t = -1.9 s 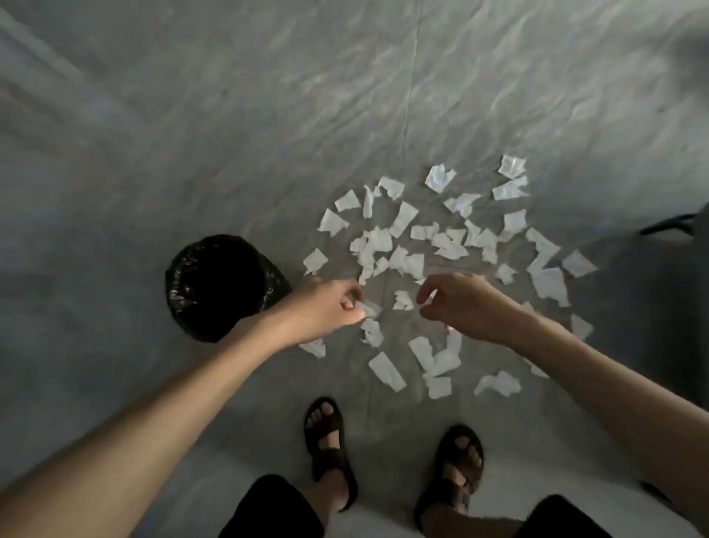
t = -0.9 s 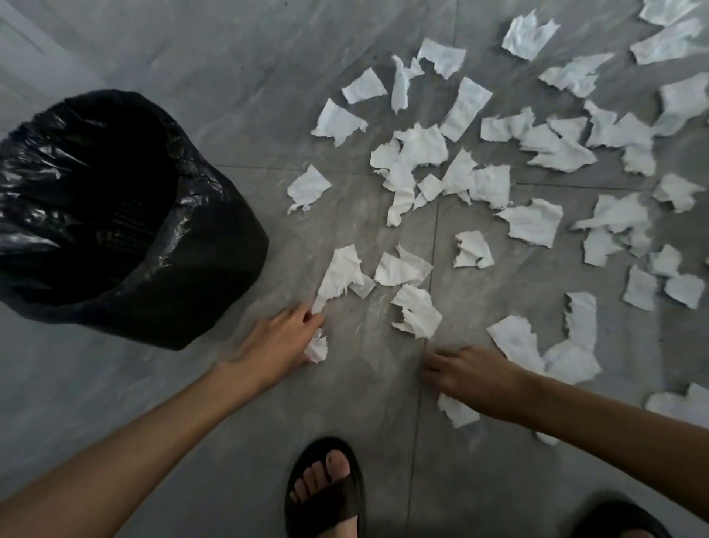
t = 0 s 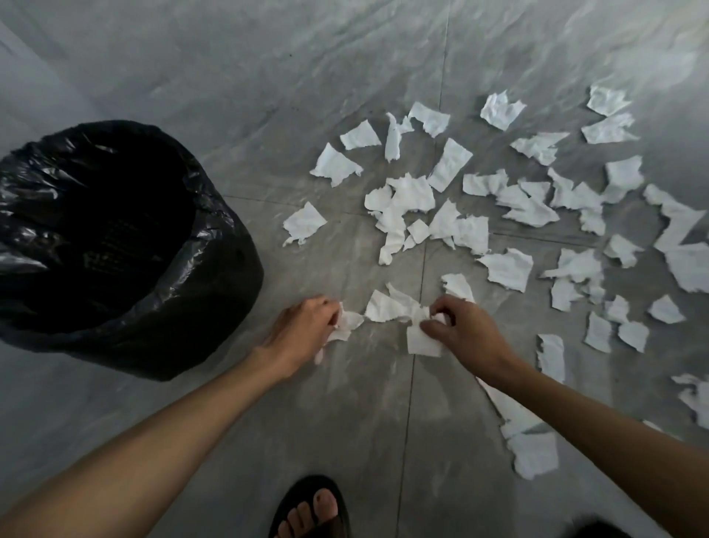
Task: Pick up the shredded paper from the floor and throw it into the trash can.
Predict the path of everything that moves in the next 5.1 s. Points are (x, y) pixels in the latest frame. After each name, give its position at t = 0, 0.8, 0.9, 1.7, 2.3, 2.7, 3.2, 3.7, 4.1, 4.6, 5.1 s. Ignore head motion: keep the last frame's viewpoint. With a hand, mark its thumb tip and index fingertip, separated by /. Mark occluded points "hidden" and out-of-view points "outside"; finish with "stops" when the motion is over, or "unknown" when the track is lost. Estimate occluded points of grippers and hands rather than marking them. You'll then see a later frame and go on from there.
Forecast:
white paper scraps: (342, 326) (97, 244) (121, 267) hidden hidden hidden hidden hidden hidden hidden hidden
white paper scraps: (424, 335) (170, 171) (90, 160) hidden hidden hidden hidden hidden hidden hidden hidden
white paper scraps: (304, 223) (304, 223) (304, 223) (304, 223) (306, 219) (322, 234) (389, 257) (396, 249) (381, 253) (132, 201) hidden
white paper scraps: (391, 305) (391, 305) (391, 305) (391, 305) (450, 302) (450, 303) (454, 301) (459, 300) (442, 301) (253, 184) hidden
left hand: (333, 321)/(334, 318) (87, 220)/(98, 204) (83, 248)/(99, 216) (336, 273)/(342, 248) (348, 255)/(341, 255) (330, 228)/(323, 231) (394, 258)/(394, 256) (388, 261)/(391, 259) (390, 251)/(394, 246) (131, 194)/(121, 195) (112, 207)/(105, 161)
right hand: (423, 323)/(428, 319) (184, 153)/(180, 143) (121, 149)/(110, 137) (388, 321)/(378, 287) (447, 295)/(449, 285) (449, 294)/(450, 289) (453, 292)/(453, 285) (459, 286)/(458, 283) (444, 290)/(443, 288) (247, 165)/(249, 166) (190, 184)/(172, 147)

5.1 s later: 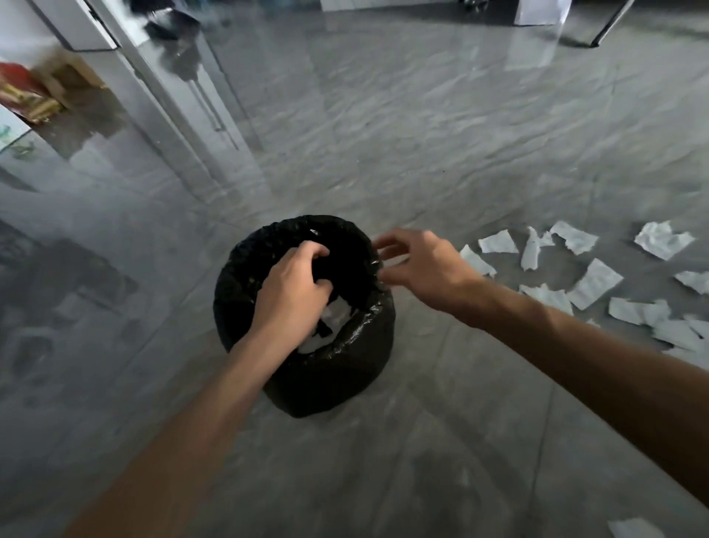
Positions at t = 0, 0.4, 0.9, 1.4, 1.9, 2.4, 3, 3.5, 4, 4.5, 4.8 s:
white paper scraps: (519, 314) (519, 314) (519, 314) (519, 319) (521, 329) (468, 243) (298, 321) hidden hidden hidden hidden
white paper scraps: (606, 355) (606, 355) (606, 355) (584, 348) (592, 345) (506, 302) (320, 273) hidden hidden hidden hidden
white paper scraps: (547, 298) (547, 298) (547, 298) (547, 298) (547, 298) (547, 298) (547, 298) (540, 302) (532, 306) (581, 287) (578, 287)
left hand: (322, 279)/(327, 248) (518, 275)/(525, 252) (521, 333)/(532, 313) (525, 339)/(524, 338) (514, 329)/(516, 330) (483, 246)/(479, 232) (285, 327)/(289, 311) (414, 246)/(417, 229) (499, 269)/(486, 249) (484, 257)/(480, 258) (481, 264)/(468, 252)
right hand: (381, 274)/(373, 245) (621, 332)/(607, 322) (549, 360)/(543, 359) (577, 346)/(579, 347) (591, 331)/(596, 336) (515, 283)/(515, 285) (331, 261)/(326, 259) (488, 269)/(480, 265) (536, 317)/(534, 306) (583, 283)/(594, 279) (582, 284)/(585, 282)

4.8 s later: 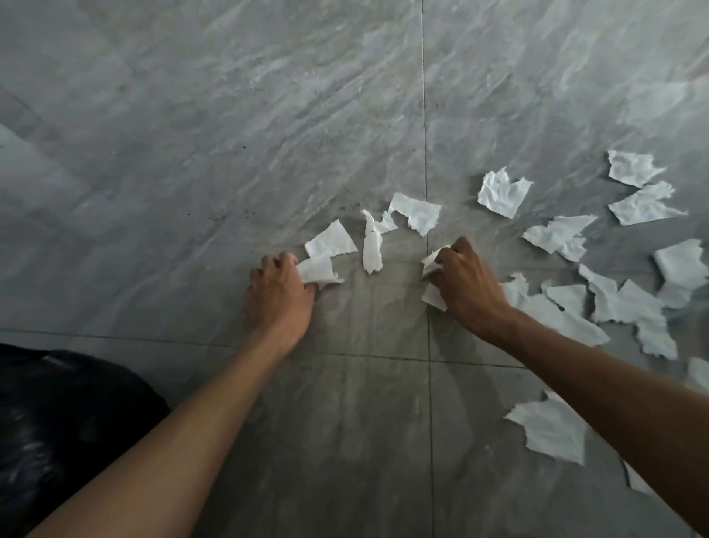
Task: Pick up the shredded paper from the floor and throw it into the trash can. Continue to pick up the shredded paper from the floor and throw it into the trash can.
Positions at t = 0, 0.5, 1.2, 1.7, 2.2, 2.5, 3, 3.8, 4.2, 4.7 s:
trash can with black liner: (64, 422) (64, 422) (64, 422) (64, 422) (64, 422) (64, 422) (131, 395) (226, 340) stops
white paper scraps: (317, 271) (349, 239) (381, 248) (298, 227) outside hidden hidden hidden hidden hidden
white paper scraps: (434, 277) (427, 286) (457, 300) (381, 347) outside outside hidden hidden hidden hidden
left hand: (314, 281)/(294, 267) (344, 251)/(342, 248) (376, 261)/(373, 259) (265, 284)/(236, 293) outside outside outside outside outside outside
right hand: (437, 274)/(439, 269) (435, 269)/(437, 268) (461, 283)/(470, 292) (376, 335)/(369, 346) outside outside (139, 389)/(167, 412) outside outside outside

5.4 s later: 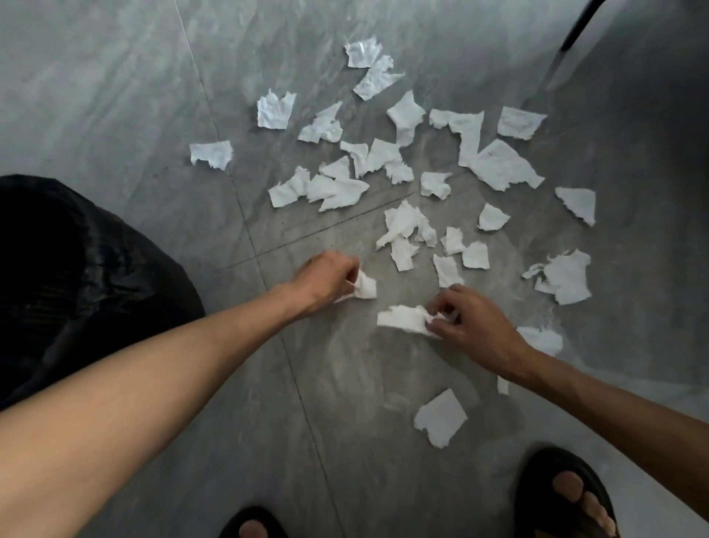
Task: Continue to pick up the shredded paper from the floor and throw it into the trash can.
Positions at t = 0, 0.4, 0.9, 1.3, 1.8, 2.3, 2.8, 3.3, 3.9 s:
white paper scraps: (360, 286) (313, 198) (2, 280) hidden hidden hidden hidden hidden hidden
white paper scraps: (407, 319) (359, 259) outside outside hidden hidden hidden hidden hidden
white paper scraps: (441, 417) (441, 417) (441, 417) (441, 417) (441, 417) (441, 417) (446, 375) (452, 298) (347, 233)
white paper scraps: (537, 342) (537, 342) (537, 342) (537, 342) (537, 342) (505, 356) (549, 281) (499, 274) (440, 252)
left hand: (348, 287)/(347, 282) (305, 202)/(306, 194) outside outside (280, 246)/(295, 227) (450, 409)/(468, 371) (450, 365)/(446, 357) (447, 287)/(444, 284) (344, 216)/(343, 208)
right hand: (429, 321)/(432, 316) (378, 270)/(376, 267) (46, 184)/(55, 195) (4, 249)/(17, 213) (439, 310)/(430, 293) (522, 359)/(516, 344) (562, 293)/(564, 281) (504, 278)/(507, 262) (436, 251)/(443, 242)

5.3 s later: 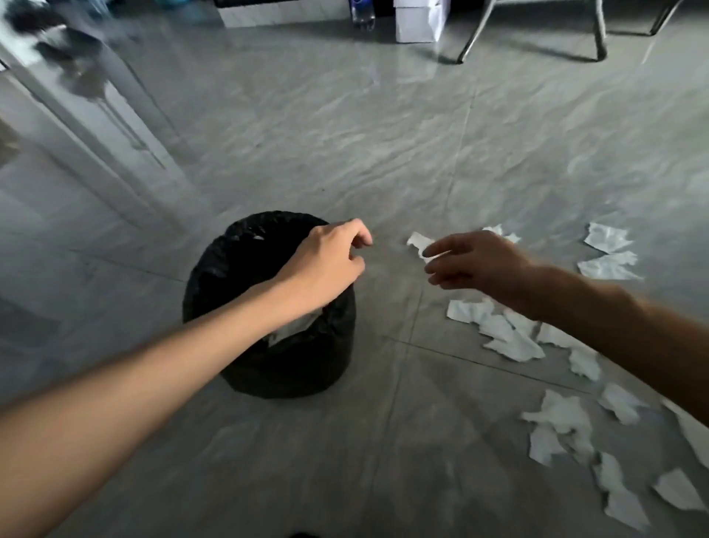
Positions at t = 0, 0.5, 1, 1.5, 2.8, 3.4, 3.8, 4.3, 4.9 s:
white paper scraps: (470, 311) (470, 311) (480, 312) (505, 335) (283, 259) hidden hidden hidden hidden
white paper scraps: (559, 413) (559, 413) (559, 413) (546, 402) (342, 236) hidden hidden hidden hidden
white paper scraps: (421, 244) (421, 244) (421, 244) (421, 244) (421, 244) (421, 244) (421, 244) (421, 241) (461, 251)
white paper scraps: hidden (518, 319) (518, 319) (518, 319) (518, 319) (518, 319) (518, 319) (512, 318) (537, 332)
left hand: (361, 257)/(376, 245) (459, 339)/(472, 324) (475, 318)/(471, 314) (499, 336)/(500, 326) (275, 257)/(259, 261) (296, 254)/(305, 240) (412, 282)/(418, 272) (444, 270)/(444, 247) (463, 245)/(463, 235)
right hand: (441, 275)/(433, 265) (565, 425)/(553, 401) (583, 394)/(582, 384) (571, 403)/(570, 398) (361, 239)/(360, 244) (378, 281)/(373, 274) (480, 411)/(469, 396) (518, 321)/(519, 310) (535, 320)/(539, 315)

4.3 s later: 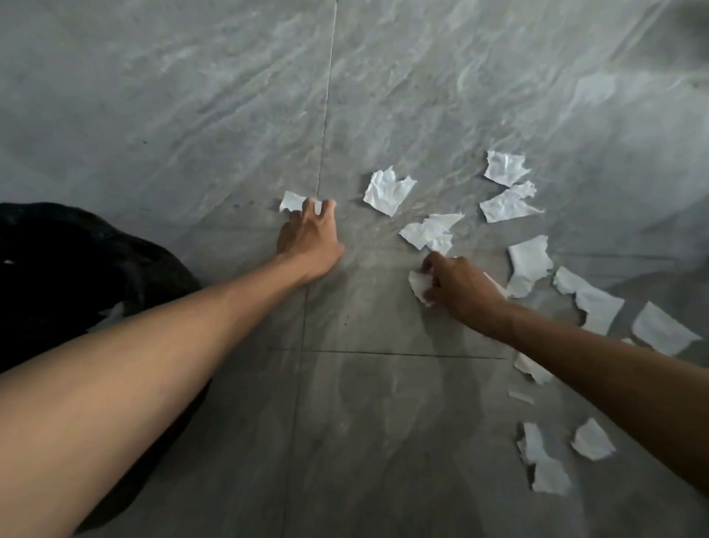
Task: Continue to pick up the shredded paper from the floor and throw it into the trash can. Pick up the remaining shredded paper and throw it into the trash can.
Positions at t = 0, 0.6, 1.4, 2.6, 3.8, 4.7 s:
white paper scraps: (299, 203) (353, 207) (384, 200) hidden hidden hidden
white paper scraps: (421, 286) (449, 298) (438, 274) hidden hidden hidden
white paper scraps: (548, 474) (548, 474) (548, 474) hidden (550, 476) (544, 385)
white paper scraps: hidden hidden hidden hidden outside (644, 401)
left hand: (333, 242)/(329, 209) (352, 202)/(351, 188) (361, 204)/(361, 207) (74, 299)/(106, 255) (574, 484)/(551, 404) (539, 384)/(544, 377)
right hand: (428, 291)/(428, 275) (446, 284)/(450, 278) (453, 266)/(449, 265) (209, 245)/(185, 236) (693, 466)/(701, 469) (650, 415)/(646, 410)

